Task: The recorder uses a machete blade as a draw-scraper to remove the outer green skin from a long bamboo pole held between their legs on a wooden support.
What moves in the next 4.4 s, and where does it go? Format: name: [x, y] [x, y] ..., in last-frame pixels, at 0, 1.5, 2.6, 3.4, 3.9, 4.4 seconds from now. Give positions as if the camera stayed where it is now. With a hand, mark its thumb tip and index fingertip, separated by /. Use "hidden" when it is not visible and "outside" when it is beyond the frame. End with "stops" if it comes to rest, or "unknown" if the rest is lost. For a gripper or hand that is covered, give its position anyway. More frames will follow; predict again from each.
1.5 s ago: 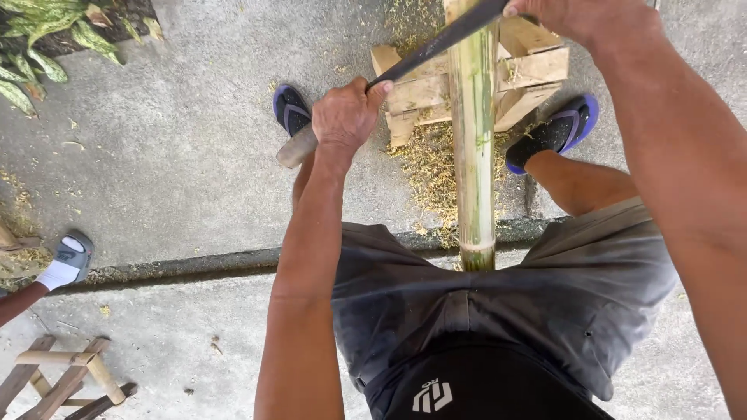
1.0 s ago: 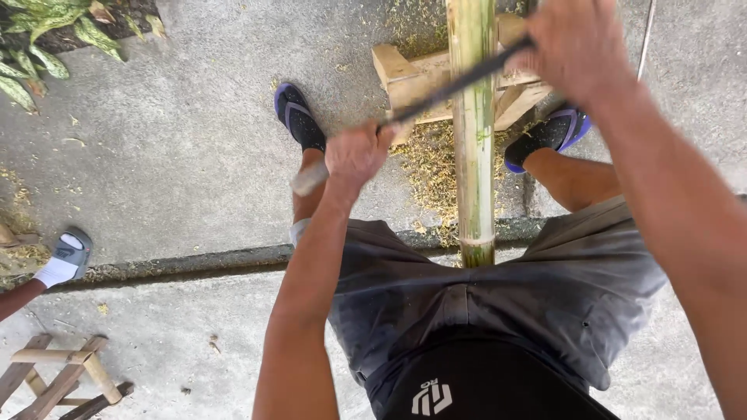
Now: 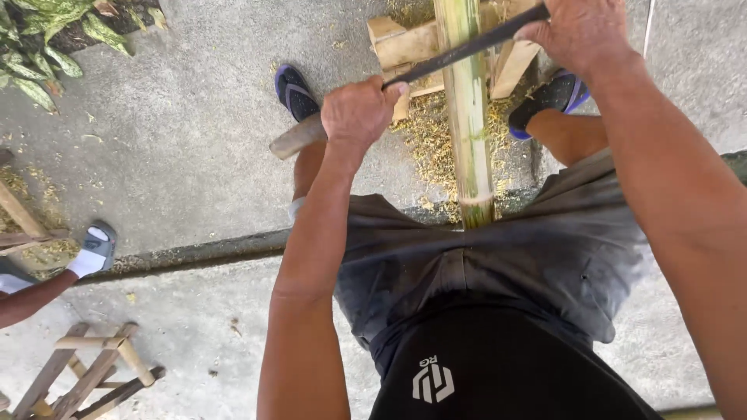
long dark machete with wooden handle: [449, 56] [469, 71] [467, 107] [472, 94] [473, 145] [472, 168]
left hand: [405, 85]/[377, 96] [420, 102]/[394, 117] [421, 132]/[395, 142] [423, 121]/[394, 137] [425, 168]/[400, 176] [426, 187]/[403, 191]
right hand: [515, 36]/[545, 10] [534, 53]/[557, 41] [543, 92]/[573, 67] [535, 81]/[568, 57] [539, 133]/[565, 109] [539, 154]/[567, 132]

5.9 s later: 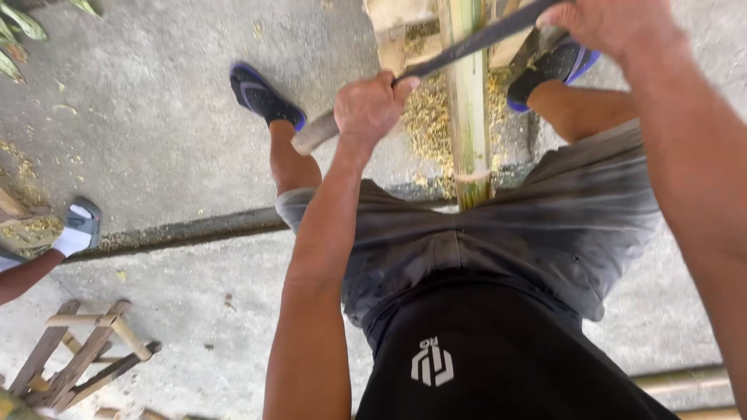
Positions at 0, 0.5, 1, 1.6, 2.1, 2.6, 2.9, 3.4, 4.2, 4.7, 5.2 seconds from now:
long dark machete with wooden handle: [465, 48] [462, 140] [460, 113] [430, 57] [421, 88] [412, 83] [403, 61] [405, 88] [395, 72] [449, 78] [473, 88]
left hand: [418, 84]/[389, 101] [408, 187]/[393, 160] [394, 165]/[384, 146] [372, 128]/[354, 123] [357, 145]/[343, 137] [343, 133]/[333, 124] [341, 126]/[329, 121] [338, 132]/[326, 123] [332, 138]/[320, 126] [373, 130]/[364, 120] [395, 134]/[386, 122]
right hand: [544, 22]/[562, 14] [535, 121]/[566, 102] [539, 85]/[565, 65] [487, 19]/[507, 14] [475, 60]/[511, 37] [464, 65]/[499, 40] [468, 47]/[490, 18] [461, 68]/[502, 46] [449, 59]/[479, 36] [527, 59]/[555, 35] [552, 71]/[577, 46]

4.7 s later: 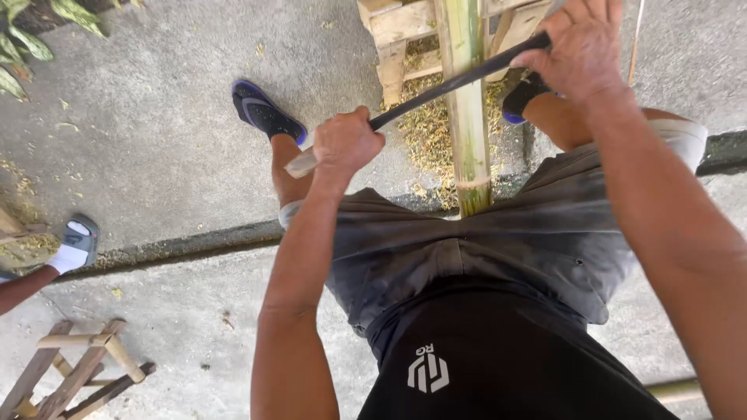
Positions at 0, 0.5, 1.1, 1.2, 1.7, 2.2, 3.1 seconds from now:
long dark machete with wooden handle: [448, 85] [472, 95] [473, 124] [476, 113] [481, 72] [482, 83] [477, 52]
left hand: [374, 135]/[365, 126] [396, 140]/[387, 128] [406, 167]/[394, 155] [404, 156]/[394, 144] [408, 128]/[395, 127] [407, 134]/[393, 131] [398, 106]/[381, 95]
right hand: [524, 68]/[552, 44] [548, 80]/[573, 56] [540, 110]/[572, 82] [537, 96]/[571, 71] [574, 60]/[598, 33] [567, 70]/[593, 44] [553, 30]/[584, 6]

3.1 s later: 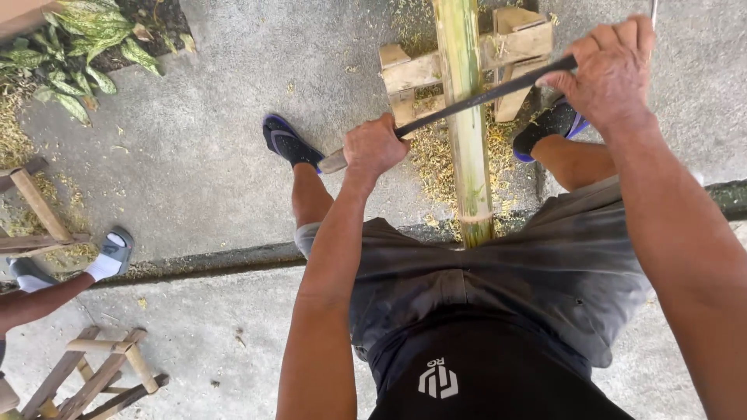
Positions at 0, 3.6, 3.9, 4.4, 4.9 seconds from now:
long dark machete with wooden handle: [476, 100] [432, 80] [440, 97] [434, 24] [450, 28]
left hand: [403, 144]/[389, 135] [367, 137]/[356, 133] [367, 139]/[355, 133] [368, 92]/[353, 82] [366, 63]/[353, 70]
right hand: [545, 84]/[573, 65] [485, 56]/[512, 38] [494, 81]/[530, 65] unknown

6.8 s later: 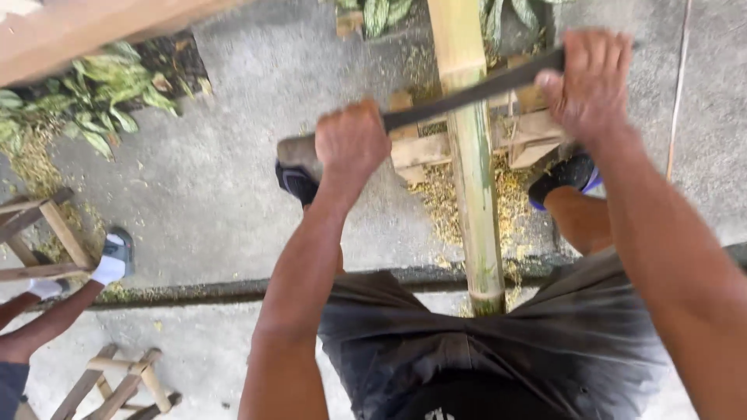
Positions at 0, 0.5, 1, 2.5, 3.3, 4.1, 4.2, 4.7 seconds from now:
long dark machete with wooden handle: [458, 99] [451, 63] [464, 99] [456, 63] [352, 217] [521, 259] [506, 254] [477, 175]
long green bamboo pole: [469, 142] [469, 142] [469, 142] [469, 142] [473, 163] [481, 177] stops
left hand: [370, 122]/[367, 121] [377, 98]/[364, 97] [375, 115]/[360, 120] [369, 93]/[361, 86] [408, 283]/[398, 278] [482, 374]/[472, 352] [475, 359]/[464, 340] [396, 233]/[378, 224]
right hand: [541, 69]/[569, 35] [545, 47]/[568, 13] [537, 83]/[582, 35] [530, 24]/outside [460, 287]/[458, 267] [553, 254]/[532, 246] [504, 266]/[493, 265] [547, 232]/[555, 211]

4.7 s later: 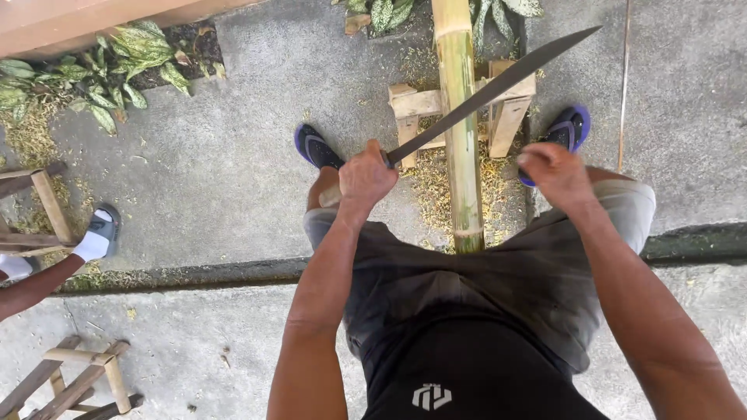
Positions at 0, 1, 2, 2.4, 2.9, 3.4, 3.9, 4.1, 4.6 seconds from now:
long dark machete with wooden handle: [462, 111] [467, 67] [472, 56] [472, 57] [466, 76] [472, 58] [452, 40] [462, 60] [467, 86]
long green bamboo pole: [460, 117] [459, 97] stops
left hand: [395, 163]/[380, 156] [389, 86]/[379, 88] [388, 84]/[378, 84] [388, 82]/[377, 85] [389, 82]/[377, 84] [389, 80]/[381, 80] [383, 77]/[374, 73] [380, 92]/[370, 87] [385, 84]/[375, 84]
right hand: [517, 162]/[524, 151] [445, 155]/[461, 130] [443, 156]/[464, 132] [444, 156]/[462, 129] [444, 160]/[461, 133] [444, 157]/[463, 132] [442, 153]/[455, 130] [443, 154]/[450, 134] [445, 159]/[450, 138]

